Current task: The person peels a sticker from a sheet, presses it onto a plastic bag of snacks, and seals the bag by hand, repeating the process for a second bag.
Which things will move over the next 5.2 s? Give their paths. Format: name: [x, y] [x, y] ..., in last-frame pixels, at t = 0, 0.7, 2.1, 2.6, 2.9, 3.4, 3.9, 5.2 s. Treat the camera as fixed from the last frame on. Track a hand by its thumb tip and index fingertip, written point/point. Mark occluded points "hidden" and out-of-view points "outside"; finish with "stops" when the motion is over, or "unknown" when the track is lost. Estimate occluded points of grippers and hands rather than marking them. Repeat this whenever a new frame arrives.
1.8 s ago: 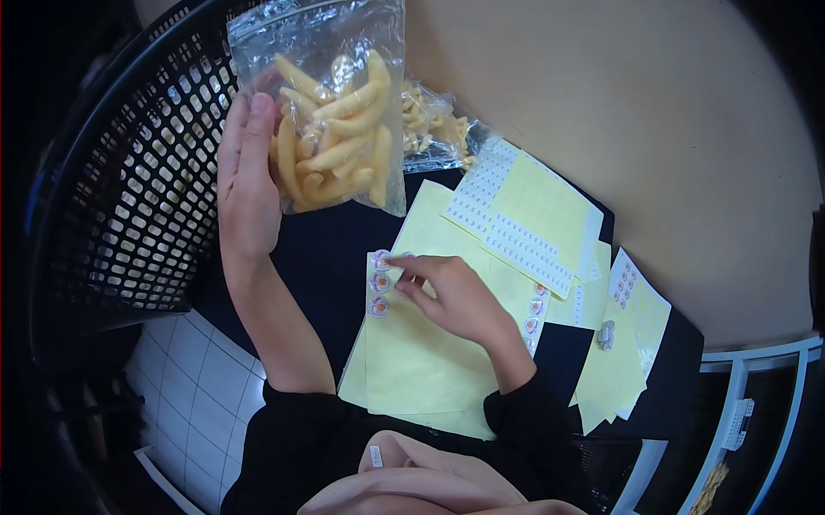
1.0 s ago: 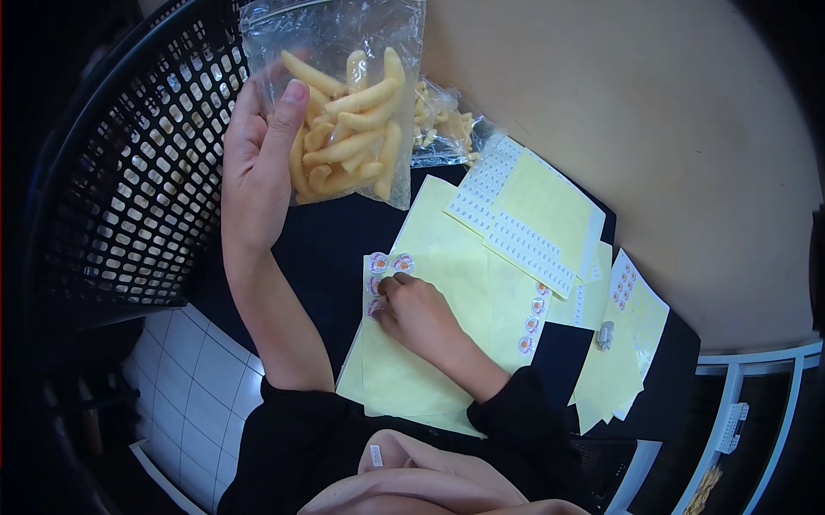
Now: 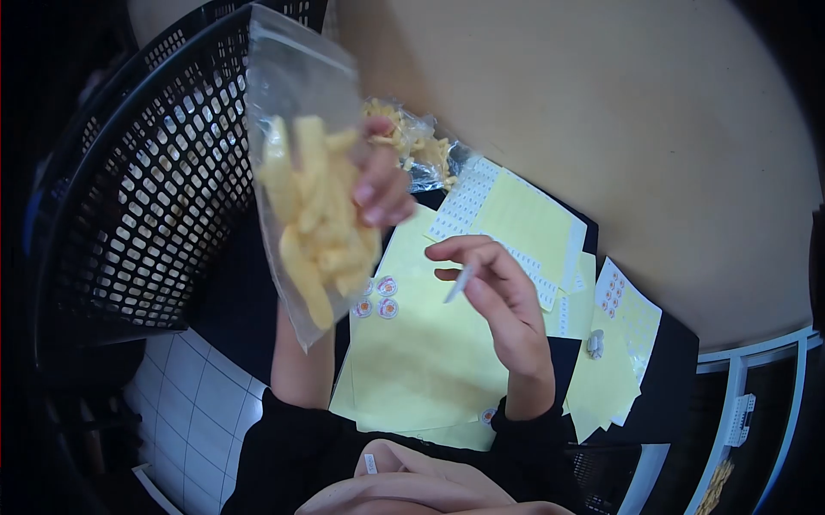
clear zip bag of yellow snacks: [309, 180] [428, 202] [510, 211] [516, 217] [514, 221] [508, 225] [437, 172] [443, 177]
round logo sticker: [458, 285] [481, 274] [526, 244] [532, 246] [529, 250] [521, 249] [440, 191] [450, 195]
left hand: [281, 142]/[392, 116] [365, 158]/[457, 149] [516, 243]/[524, 194] [518, 251]/[510, 173] [512, 266]/[517, 186] [504, 228]/[495, 178] [441, 181]/[405, 123] [442, 173]/[428, 140]
right hand: [467, 279]/[459, 279] [479, 280]/[480, 269] [521, 248]/[535, 259] [535, 250]/[538, 214] [534, 252]/[538, 217] [519, 258]/[534, 218] [547, 249]/[559, 223] [546, 266]/[550, 264]

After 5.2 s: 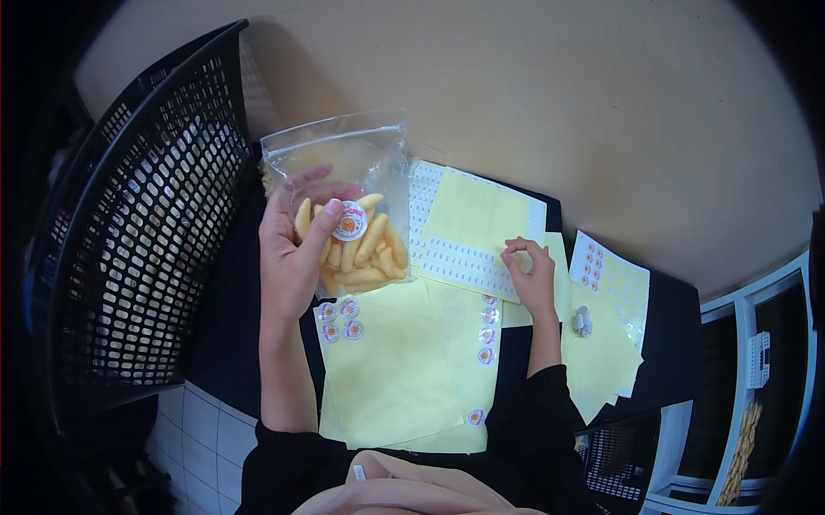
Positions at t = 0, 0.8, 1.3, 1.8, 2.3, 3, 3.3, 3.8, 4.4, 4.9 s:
clear zip bag of yellow snacks: [344, 203] [404, 328] [402, 330] [406, 324] [408, 320] [427, 315] [450, 330] [675, 424] hidden hidden
clear zip bag of yellow snacks: [316, 169] [316, 169] [316, 169] [316, 169] [316, 169] [316, 169] [316, 169] [321, 172] [326, 171] [371, 302]
round logo sticker: [348, 220] [402, 338] [397, 346] [400, 344] [400, 343] [403, 329] [434, 351] [673, 423] hidden hidden
left hand: [338, 201]/[327, 171] [419, 330]/[429, 280] [413, 334]/[430, 291] [413, 334]/[429, 287] [409, 331]/[431, 280] [425, 277]/[413, 287] [445, 309]/[441, 302] [346, 216]/[337, 192] [304, 171]/[301, 167] [361, 271]/[311, 177]
right hand: [504, 256]/[508, 253] [442, 270]/[442, 267] [434, 283]/[430, 279] [431, 271]/[441, 221] [432, 278]/[445, 218] [432, 291]/[458, 223] [470, 319]/[494, 263] [688, 448]/[695, 446] [577, 478]/[572, 484] [674, 350]/[702, 334]

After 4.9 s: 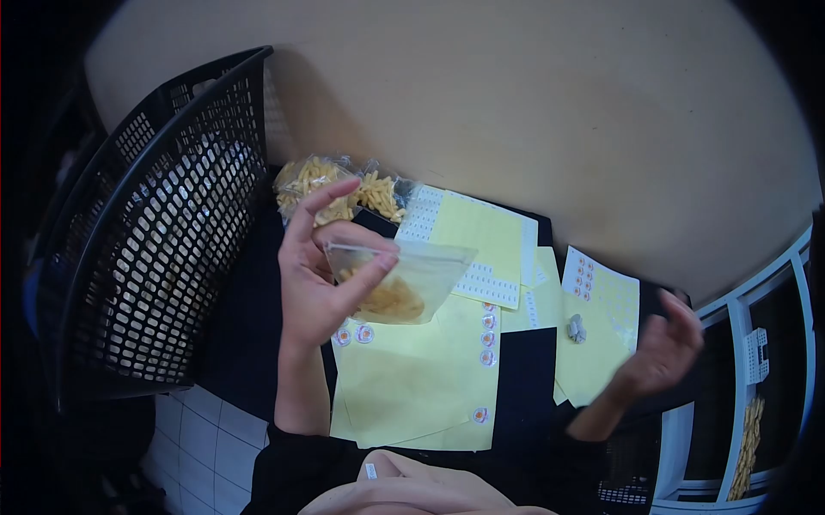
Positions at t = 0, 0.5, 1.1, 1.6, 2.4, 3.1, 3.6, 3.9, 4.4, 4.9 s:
clear zip bag of yellow snacks: [397, 281] [426, 291] [433, 280] [429, 274] [430, 277] [427, 267] [426, 266] [392, 273] [289, 225] [274, 221]
left hand: [389, 256]/[351, 183] [417, 269]/[378, 193] [420, 260]/[374, 191] [421, 260]/[363, 174] [429, 265]/[379, 181] [395, 247]/[335, 169] [404, 251]/[337, 157] [365, 246]/[299, 155] [279, 218]/[274, 206] [255, 210]/[250, 199]
right hand: [651, 320]/[675, 304] [455, 266]/[463, 258] [460, 259]/[470, 254] [447, 263]/[459, 247] [441, 266]/[477, 235] [465, 258]/[506, 212] [472, 252]/[497, 208] [446, 262]/[464, 206] [388, 286]/[384, 276] [370, 333]/[377, 329]

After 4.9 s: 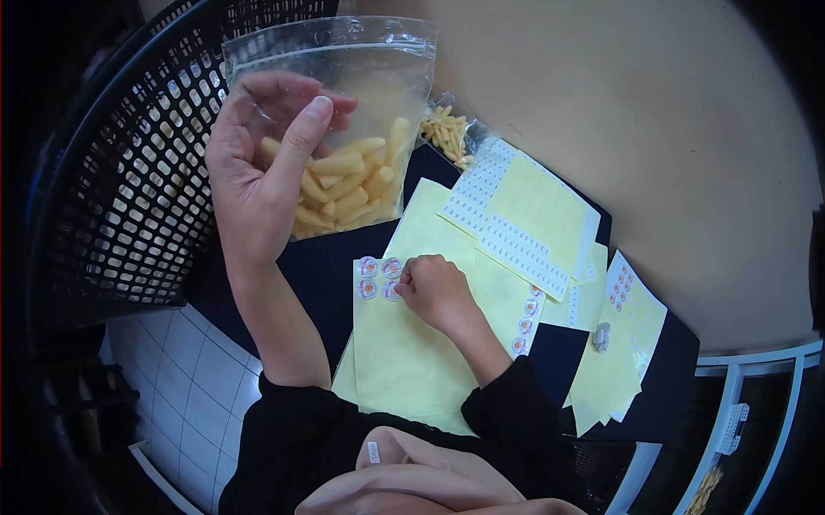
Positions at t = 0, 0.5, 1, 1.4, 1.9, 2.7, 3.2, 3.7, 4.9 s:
clear zip bag of yellow snacks: [338, 129] [354, 124] [492, 160] [512, 168] [515, 172] [538, 180] [553, 209] [467, 117] [488, 127]
round logo sticker: [392, 290] [394, 297] [518, 209] [522, 208] [538, 209] [553, 204] [558, 232] [483, 145] [500, 153]
left hand: [316, 105]/[312, 89] [338, 99]/[332, 88] [467, 126]/[484, 122] [500, 156]/[515, 140] [523, 204]/[517, 136] [525, 186]/[499, 114] [539, 236]/[541, 184] [459, 146]/[454, 107] [477, 159]/[471, 124]
right hand: [404, 288]/[413, 285] [406, 293]/[408, 289] [515, 221]/[513, 221] [519, 216]/[521, 220] [521, 217]/[527, 228] [545, 216]/[601, 175] [556, 224]/[623, 185] [577, 213]/[615, 174] [541, 259]/[552, 242]

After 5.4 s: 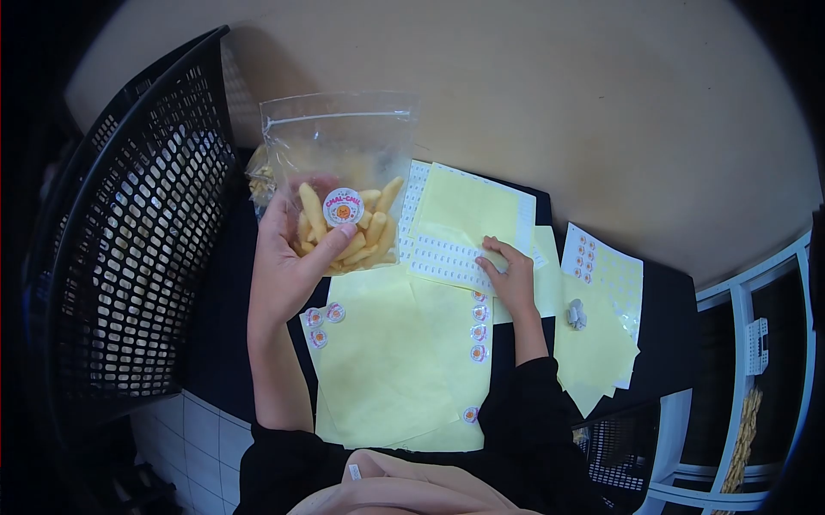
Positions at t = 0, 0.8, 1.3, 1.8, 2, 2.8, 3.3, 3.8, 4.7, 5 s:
clear zip bag of yellow snacks: [340, 183] [341, 183] [341, 184] [356, 193] [371, 198] [432, 261] [431, 266] [443, 272] [423, 278] [427, 272]
round logo sticker: [343, 207] [346, 209] [345, 208] [351, 218] [366, 225] [433, 288] [435, 293] [433, 302] [413, 293] [421, 300]
small white price label: hidden hidden hidden [511, 212] [513, 199] [445, 231] [444, 228] hidden hidden hidden
left hand: [352, 225]/[334, 184] [357, 234]/[336, 183] [356, 234]/[334, 184] [337, 212]/[340, 191] [353, 214]/[352, 194] [424, 306]/[433, 222] [422, 305]/[443, 218] [419, 314]/[446, 228] [406, 257]/[394, 251] [416, 265]/[412, 250]
right hand: [481, 261]/[486, 245] [480, 259]/[485, 244] [484, 258]/[486, 253] [509, 222]/[513, 218] [519, 208]/[522, 204] [453, 234]/[494, 176] [451, 234]/[495, 182] [458, 235]/[496, 178] [436, 264]/[451, 194] [446, 258]/[469, 193]

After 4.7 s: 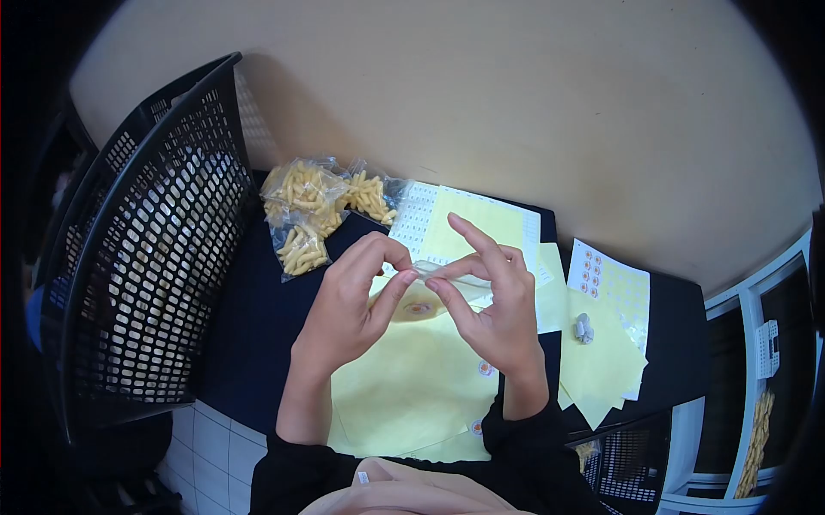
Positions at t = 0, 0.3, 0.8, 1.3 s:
clear zip bag of yellow snacks: [428, 294] [431, 289] [423, 248] [422, 257]
round logo sticker: [419, 308] [426, 313] [418, 278] [417, 287]
small white price label: hidden hidden [381, 200] [372, 217]
left hand: [412, 275]/[401, 269] [421, 282]/[418, 269] [392, 251]/[398, 245] [410, 272]/[391, 232]
right hand: [440, 281]/[451, 217] [449, 275]/[467, 216] [434, 271]/[460, 223] [432, 277]/[517, 196]

